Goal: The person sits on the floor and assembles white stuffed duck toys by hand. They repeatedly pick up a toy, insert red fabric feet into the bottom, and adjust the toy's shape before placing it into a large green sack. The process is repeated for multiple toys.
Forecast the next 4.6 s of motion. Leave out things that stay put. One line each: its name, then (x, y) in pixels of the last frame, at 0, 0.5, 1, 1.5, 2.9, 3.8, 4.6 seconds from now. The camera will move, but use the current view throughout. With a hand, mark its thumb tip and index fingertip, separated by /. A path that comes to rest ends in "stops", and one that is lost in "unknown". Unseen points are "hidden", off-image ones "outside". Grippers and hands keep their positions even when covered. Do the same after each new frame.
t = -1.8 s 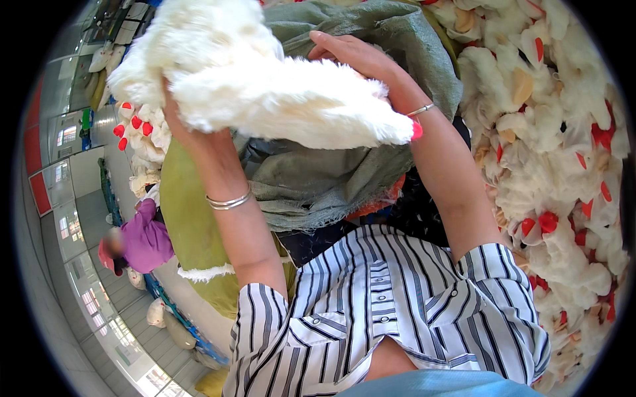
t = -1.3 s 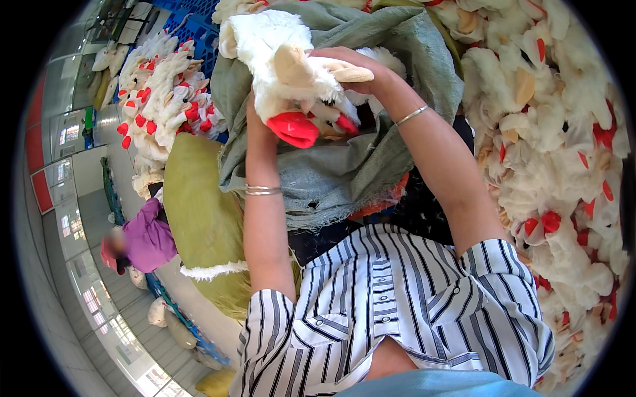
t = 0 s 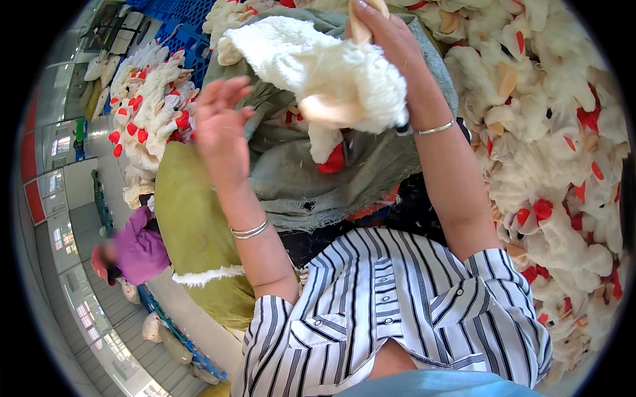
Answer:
white plush toy skin with red feet: (328, 77) (297, 102) (294, 119) (294, 122) (280, 128) (295, 114) (265, 138)
left hand: (239, 114)/(226, 85) (184, 167)/(189, 161) (231, 127)/(218, 124) (270, 106)/(284, 108) (227, 118)/(243, 101) (271, 129)/(273, 128) (198, 76)/(190, 70)
right hand: (358, 5)/(348, 22) outside (309, 46)/(307, 59) (290, 82)/(289, 74) (296, 99)/(300, 103) (320, 47)/(326, 67) (280, 76)/(285, 101)

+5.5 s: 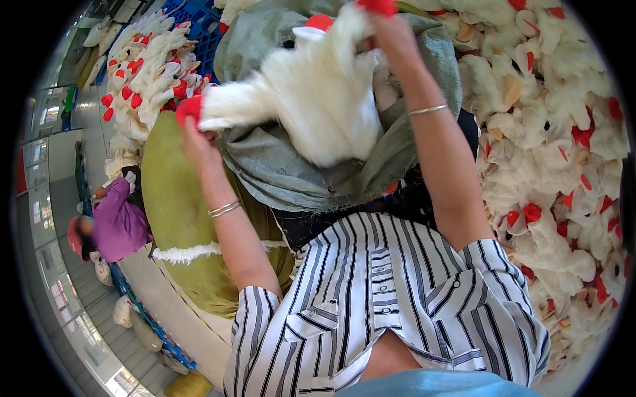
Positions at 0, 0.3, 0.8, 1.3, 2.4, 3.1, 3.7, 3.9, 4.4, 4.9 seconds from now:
white plush toy skin with red feet: (318, 94) (318, 72) (300, 129) hidden hidden hidden hidden hidden hidden hidden
white plush toy skin with red feet: hidden hidden (375, 86) (375, 86) (366, 146) (355, 144) (361, 144) (354, 151) (360, 151) (343, 146)
left hand: (187, 116)/(199, 113) (178, 122)/(188, 116) (221, 119)/(250, 108) (263, 121)/(273, 120) (366, 175)/(354, 139) (326, 154)/(333, 144) (259, 144)/(279, 147) (260, 140)/(265, 136) (345, 151)/(348, 151) (319, 130)/(330, 127)
right hand: (364, 12)/(358, 25) (410, 28)/(400, 33) (333, 161)/(331, 118) unknown

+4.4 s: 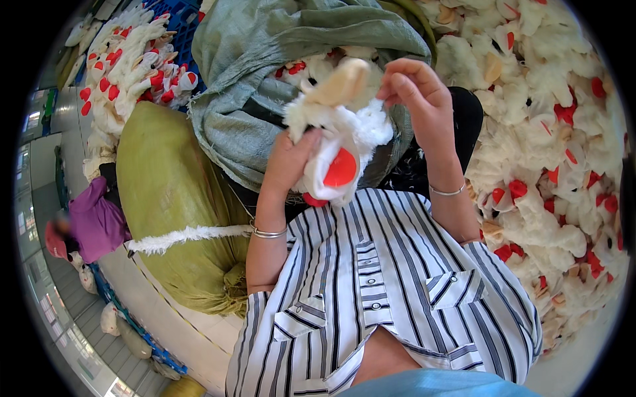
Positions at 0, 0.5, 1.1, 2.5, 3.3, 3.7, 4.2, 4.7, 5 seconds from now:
white plush toy skin with red feet: (336, 134) (317, 129) (334, 124) (330, 122) (333, 120) (306, 113) (308, 121) hidden hidden
left hand: (319, 134)/(323, 134) (291, 111)/(302, 109) (301, 115)/(307, 117) (314, 113)/(310, 119) (209, 102)/(219, 122) (196, 87)/(214, 100) (247, 63)/(257, 79) (222, 74)/(228, 81) (262, 78)/(268, 86)
right hand: (393, 80)/(383, 76) (334, 150)/(336, 129) (379, 106)/(370, 116) (349, 118)/(353, 100) (431, 73)/(423, 67) (392, 84)/(386, 64) (316, 164)/(314, 151) unknown

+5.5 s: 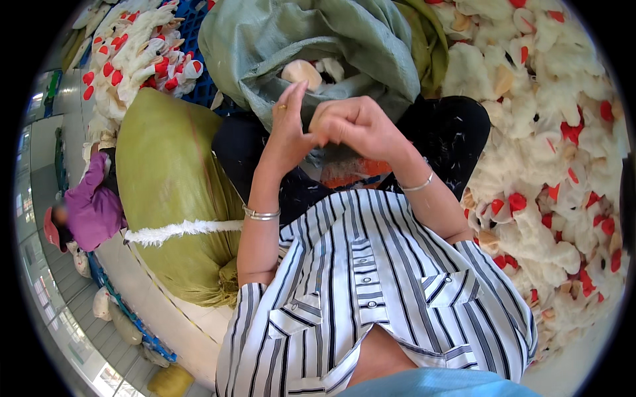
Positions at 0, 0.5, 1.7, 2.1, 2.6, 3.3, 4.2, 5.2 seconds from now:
grey-green woven sack: (310, 67) (311, 67) (328, 82) (339, 86) (328, 84) (323, 67) (303, 76) (312, 122)
bunch of white plush toy skins: (311, 72) (311, 72) (328, 63) (333, 71) (336, 91) (339, 113) (299, 40) (301, 63)
left hand: (322, 130)/(307, 85) (322, 122)/(316, 102) (278, 124)/(276, 120) (285, 108)/(284, 107) (306, 201)/(304, 194) (307, 158)/(298, 156) (233, 25)/(228, 36) (263, 155)/(260, 139)
right hand: (323, 128)/(327, 142) (338, 98)/(342, 77) (385, 109)/(382, 102) (368, 128)/(372, 115) (368, 181)/(364, 172) (374, 70)/(376, 68) outside (404, 100)/(396, 79)

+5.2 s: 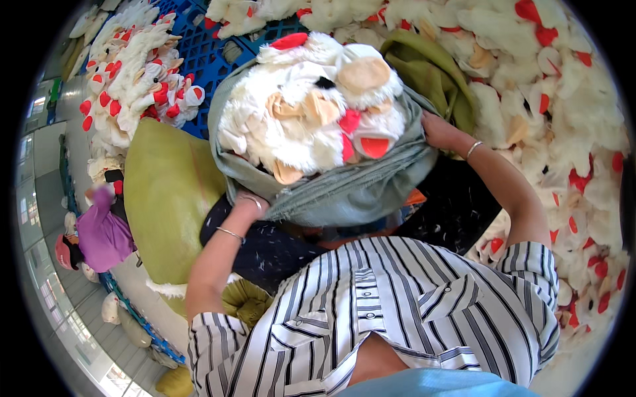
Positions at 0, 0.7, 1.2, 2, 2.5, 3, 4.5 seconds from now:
grey-green woven sack: (323, 169) (304, 161) (318, 155) (319, 166) (320, 173) (314, 178) (314, 178)
crumpled olive-green empty sack: (429, 77) (429, 77) (429, 83) (284, 2) (276, 23) (300, 32) (300, 32)
bunch of white plush toy skins: (310, 104) (311, 102) (311, 102) (311, 102) (311, 102) (311, 102) (311, 127)
left hand: (274, 193)/(270, 175) (349, 200)/(342, 196) (346, 200)/(335, 192) (351, 202)/(342, 195) (352, 206)/(341, 190) (296, 164)/(294, 151) (289, 179)/(272, 154)
right hand: (415, 141)/(408, 116) (410, 166)/(410, 157) (410, 106)/(434, 91) outside (325, 26)/(325, 21) (371, 66)/(376, 64) (363, 153)/(353, 132)

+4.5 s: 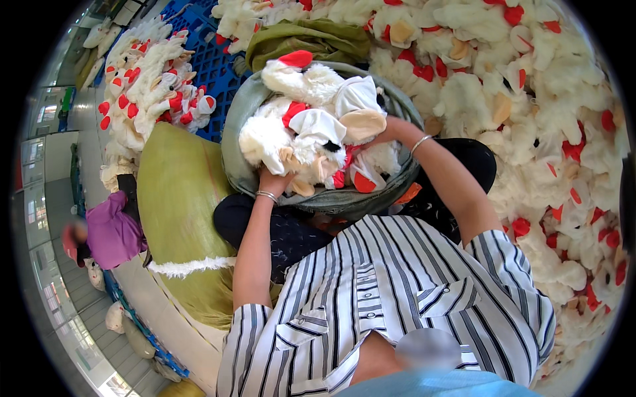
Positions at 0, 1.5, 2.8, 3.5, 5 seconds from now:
bunch of white plush toy skins: (316, 124) (323, 190) (302, 180) stops
white plush toy skin with red feet: hidden hidden (331, 156) (353, 138) (359, 182)
left hand: (297, 174)/(281, 151) (295, 216)/(286, 196) (292, 181)/(292, 168) (154, 88)/(177, 31) (326, 224)/(314, 191)
right hand: (364, 144)/(354, 126) (389, 180)/(381, 148) (356, 183)/(358, 164) (399, 126)/(380, 107) (371, 77)/(342, 76)

